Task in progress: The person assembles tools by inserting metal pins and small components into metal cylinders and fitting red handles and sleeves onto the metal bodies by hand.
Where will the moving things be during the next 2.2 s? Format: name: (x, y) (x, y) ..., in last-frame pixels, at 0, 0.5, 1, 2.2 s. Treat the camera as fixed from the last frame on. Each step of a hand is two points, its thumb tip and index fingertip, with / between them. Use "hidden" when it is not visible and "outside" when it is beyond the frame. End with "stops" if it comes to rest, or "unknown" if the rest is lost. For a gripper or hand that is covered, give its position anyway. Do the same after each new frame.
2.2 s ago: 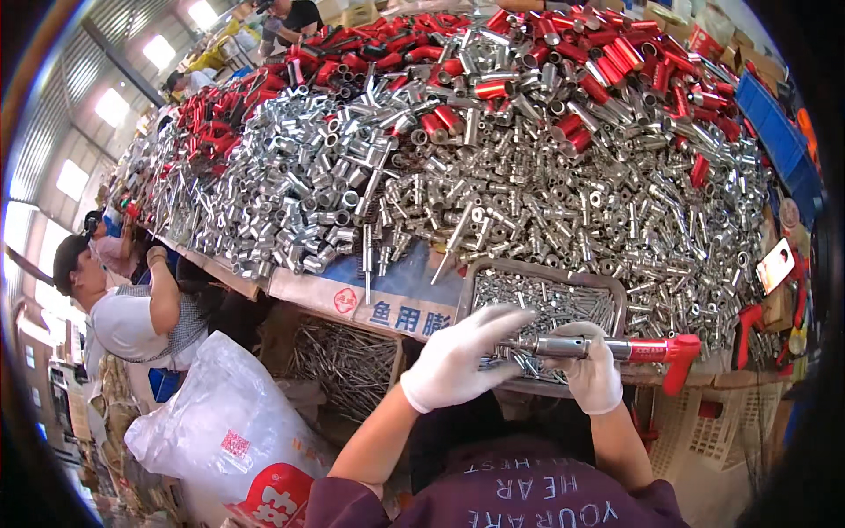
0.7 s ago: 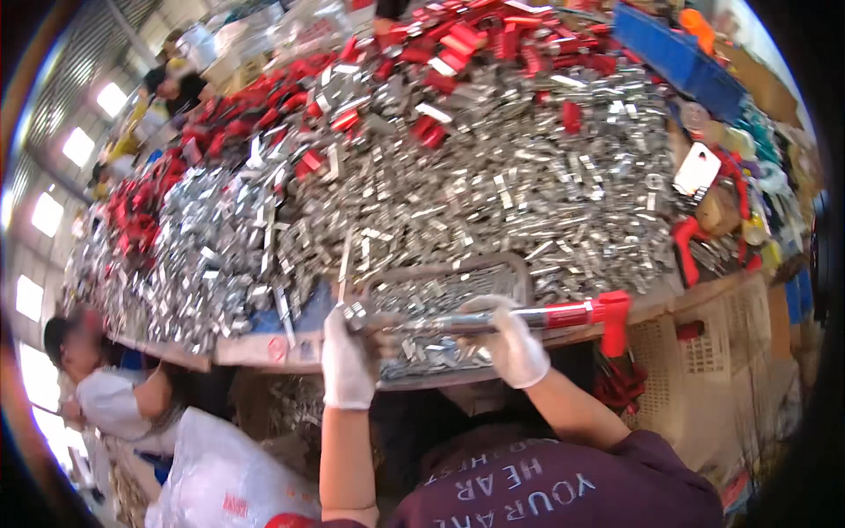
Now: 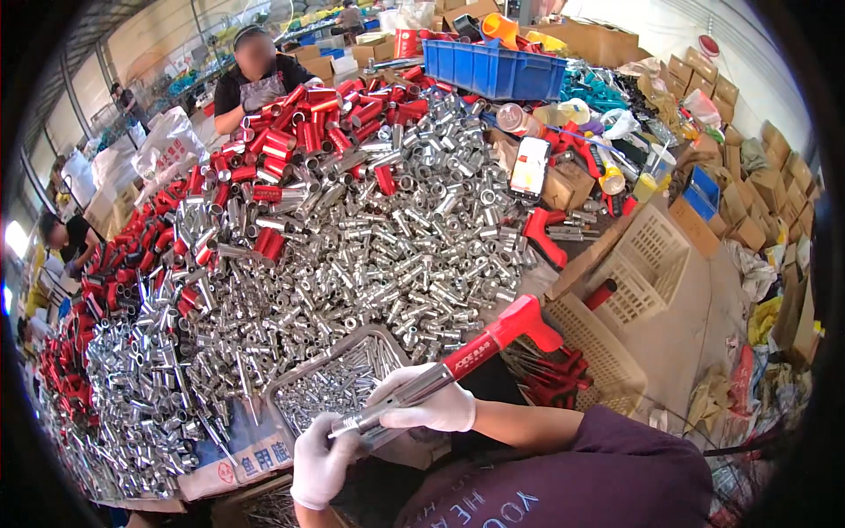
assembled metal tool with red pistol grip: (442, 374) (450, 370) (459, 364) (459, 359)
left hand: (356, 435)/(356, 434) (363, 429)/(351, 397) (362, 419)/(337, 377) (440, 459)/(438, 447)
right hand: (383, 422)/(369, 403) (396, 402)/(383, 387) (403, 393)/(392, 381) (411, 422)/(412, 415)

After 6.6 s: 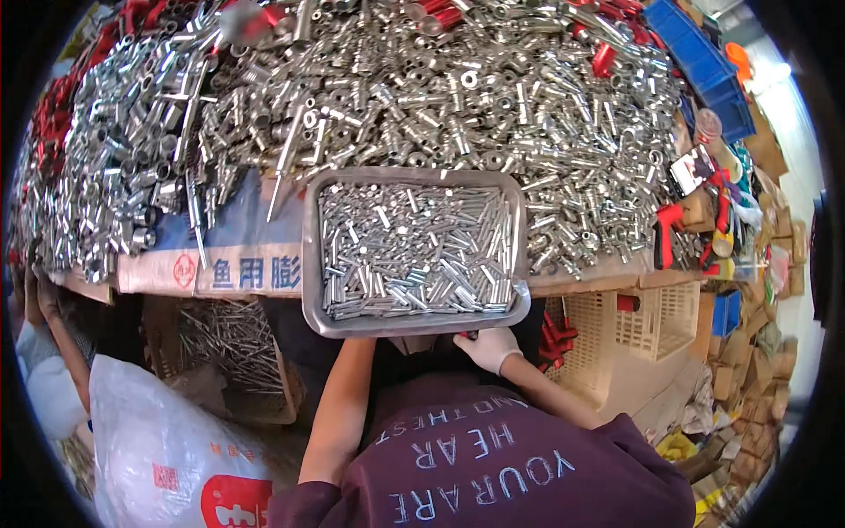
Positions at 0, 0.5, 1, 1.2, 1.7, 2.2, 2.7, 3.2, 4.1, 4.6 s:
assembled metal tool with red pistol grip: hidden hidden hidden hidden hidden hidden (512, 350) (560, 331) hidden hidden
right hand: (457, 339)/(472, 337) (444, 337)/(455, 327) (421, 307)/(417, 298) (420, 315)/(429, 309) (419, 322)/(436, 317) (434, 286)/(414, 297) (543, 304)/(524, 299) (571, 310)/(581, 295) (508, 297)/(506, 250) (466, 264)/(465, 252)

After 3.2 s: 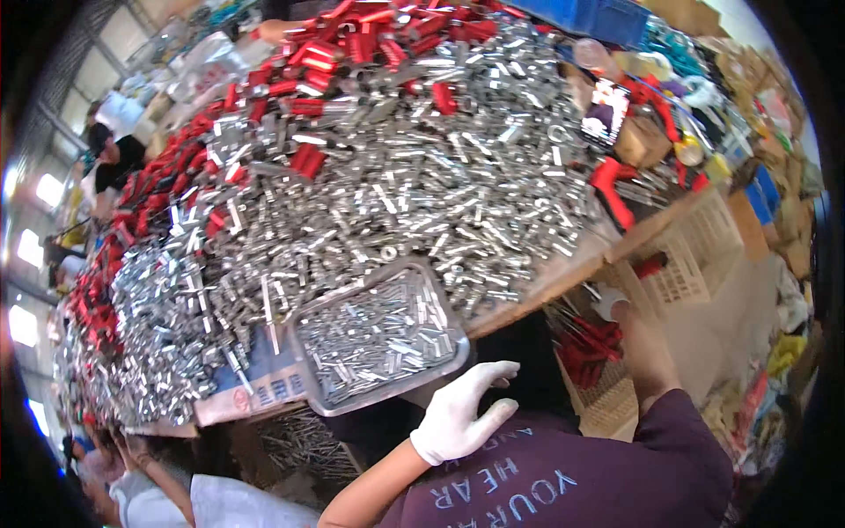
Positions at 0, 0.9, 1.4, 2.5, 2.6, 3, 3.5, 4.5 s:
long metal pin: hidden hidden (427, 314) (423, 331) (435, 334) (388, 332) (388, 344) hidden
slim machined metal cylinder: hidden (281, 297) hidden (417, 366) (415, 362) (385, 373) (385, 376) (229, 371)
left hand: (504, 406)/(513, 366) (280, 316)/(276, 322) (244, 217)/(232, 223) (447, 373)/(441, 345) (436, 361)/(428, 353) (422, 387)/(417, 379) (408, 368)/(403, 352) (221, 361)/(239, 361)
right hand: (590, 306)/(596, 285) (436, 351)/(416, 317) (401, 338)/(397, 329) (402, 342)/(376, 355) (401, 340)/(380, 347) (392, 355)/(374, 344) (380, 363)/(372, 352) (380, 398)/(366, 384)

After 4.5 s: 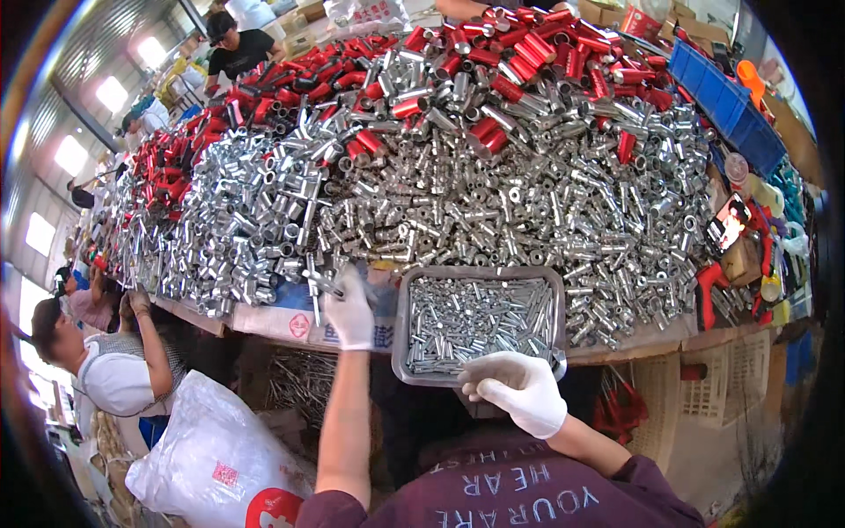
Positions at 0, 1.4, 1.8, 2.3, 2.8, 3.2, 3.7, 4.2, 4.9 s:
slim machined metal cylinder: (327, 285) (325, 111) (351, 88) (324, 112) (400, 102) (509, 341) (510, 332) (483, 295) (482, 287)
steel outer tube: hidden hidden hidden hidden (396, 99) (531, 354) (598, 314) (553, 342) (527, 327)
left hand: (325, 272)/(343, 281) (344, 122)/(327, 134) (352, 100)/(342, 104) (326, 118)/(320, 127) (407, 119)/(405, 123) (505, 380)/(507, 359) (488, 341)/(495, 355) (460, 313)/(470, 328) (464, 306)/(475, 318)
right hand: (489, 380)/(478, 362) (535, 332)/(530, 329) (549, 337)/(540, 339) (563, 358)/(558, 355) (550, 333)/(545, 327) (536, 317)/(541, 309) (616, 312)/(616, 301) (559, 331)/(562, 318) (563, 164)/(581, 160)

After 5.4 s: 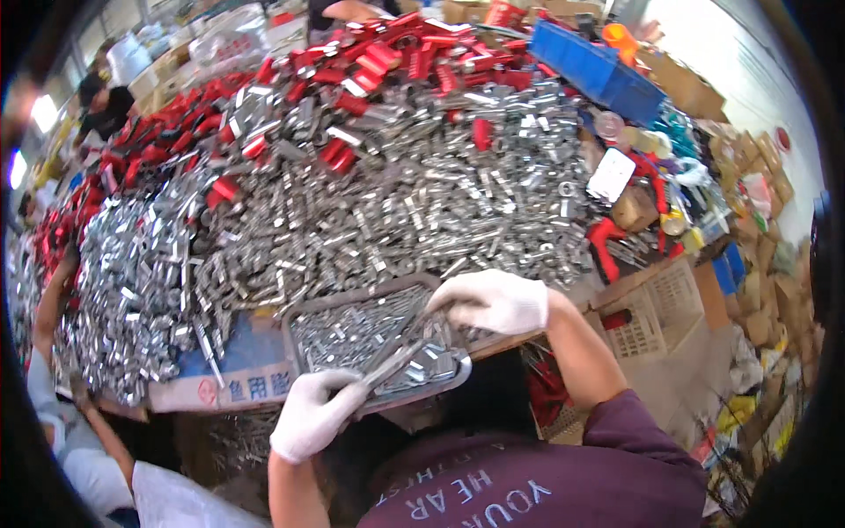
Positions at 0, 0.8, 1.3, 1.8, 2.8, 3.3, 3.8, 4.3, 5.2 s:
slim machined metal cylinder: (388, 368) (346, 358) (355, 368) (359, 400) hidden hidden hidden hidden hidden
steel outer tube: (393, 346) (393, 346) (429, 315) (408, 359) (346, 336) (361, 337) (370, 344) (382, 344) (426, 307)
left hand: (362, 387)/(366, 399) (326, 381)/(339, 396) (339, 394)/(346, 404) (358, 382)/(377, 395) (336, 360)/(335, 345) (360, 366)/(349, 340) (364, 376)/(354, 348) (367, 375)/(361, 344) (327, 184)/(313, 172)
right hand: (451, 315)/(434, 306) (399, 359)/(392, 333) (448, 296)/(445, 285) (430, 331)/(420, 322) (393, 351)/(395, 344) (388, 352)/(393, 348) (390, 348)/(400, 346) (377, 351)/(379, 334) (409, 294)/(393, 319)

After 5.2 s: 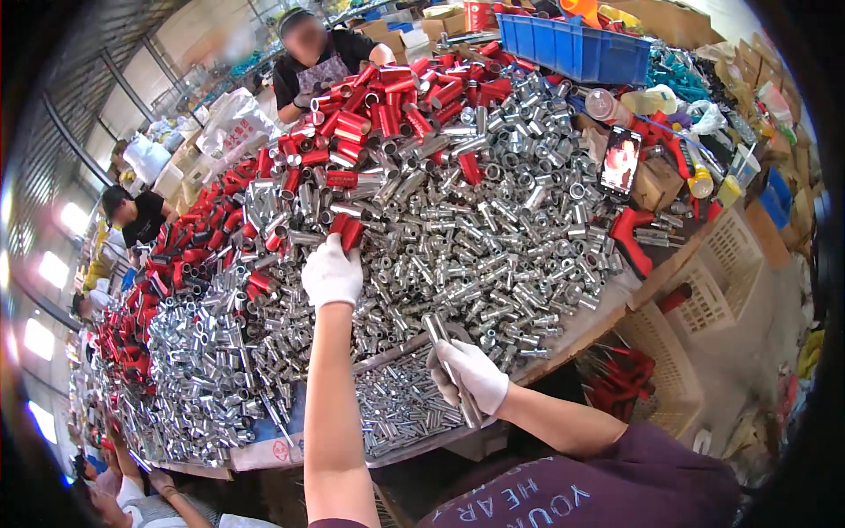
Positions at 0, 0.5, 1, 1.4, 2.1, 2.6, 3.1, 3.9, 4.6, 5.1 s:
steel outer tube: (446, 356) (448, 360) (434, 376) (449, 398) (450, 394) (452, 405) (458, 388) (458, 389) (462, 402) (453, 408)
red cylindrical sleeve: (350, 235) (363, 320) (397, 341) (422, 379) (417, 368) (422, 381) (434, 364) (434, 367) (434, 392) (428, 395)
red and black pistol-grip handle: hidden hidden hidden hidden hidden hidden hidden (227, 225) (347, 323) (373, 336)
left hand: (352, 251)/(337, 242) (330, 311)/(355, 333) (393, 305)/(385, 309) (402, 351)/(399, 362) (336, 342)/(316, 301) (389, 353)/(382, 366) (269, 245)/(271, 239) (238, 224)/(225, 223) (335, 278)/(342, 280) (388, 324)/(351, 298)
right hand: (439, 341)/(431, 365) (441, 344)/(430, 378) (418, 381)/(417, 395) (413, 407)/(406, 383) (426, 401)/(415, 397) (428, 412)/(418, 410) (441, 396)/(431, 396) (440, 396)/(435, 400) (436, 429)/(431, 416) (433, 410)/(434, 395)

